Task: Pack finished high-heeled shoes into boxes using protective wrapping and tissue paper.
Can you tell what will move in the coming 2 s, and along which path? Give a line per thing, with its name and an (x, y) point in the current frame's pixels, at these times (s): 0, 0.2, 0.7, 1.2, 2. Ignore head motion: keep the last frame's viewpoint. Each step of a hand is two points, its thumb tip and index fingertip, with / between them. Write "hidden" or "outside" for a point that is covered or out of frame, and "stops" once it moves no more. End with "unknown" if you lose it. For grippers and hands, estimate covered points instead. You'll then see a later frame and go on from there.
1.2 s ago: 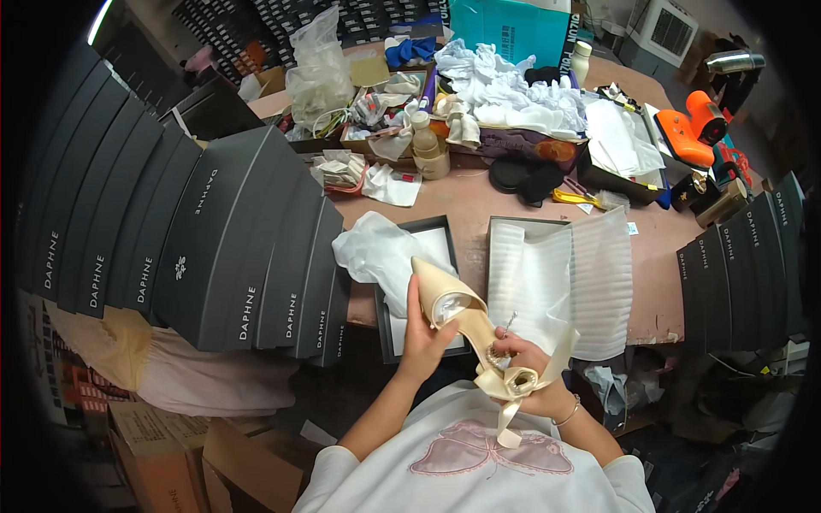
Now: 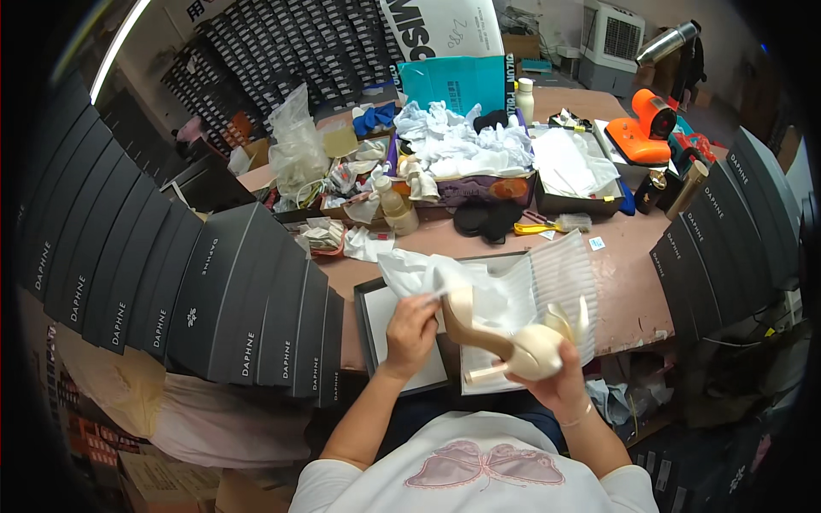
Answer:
cream high-heeled shoe: (507, 346) (503, 329) (495, 340) hidden hidden
white translucent shoe bag: (423, 276) (432, 298) (412, 302) (448, 296) (401, 341)
left hand: (430, 314)/(437, 305) (398, 320)/(399, 308) (423, 346)/(430, 332) (459, 380)/(473, 366) (387, 363)/(405, 357)
right hand: (568, 337)/(522, 330) (551, 313)/(512, 314) (546, 324)/(504, 319) (478, 339)/(460, 325) (414, 385)/(413, 360)

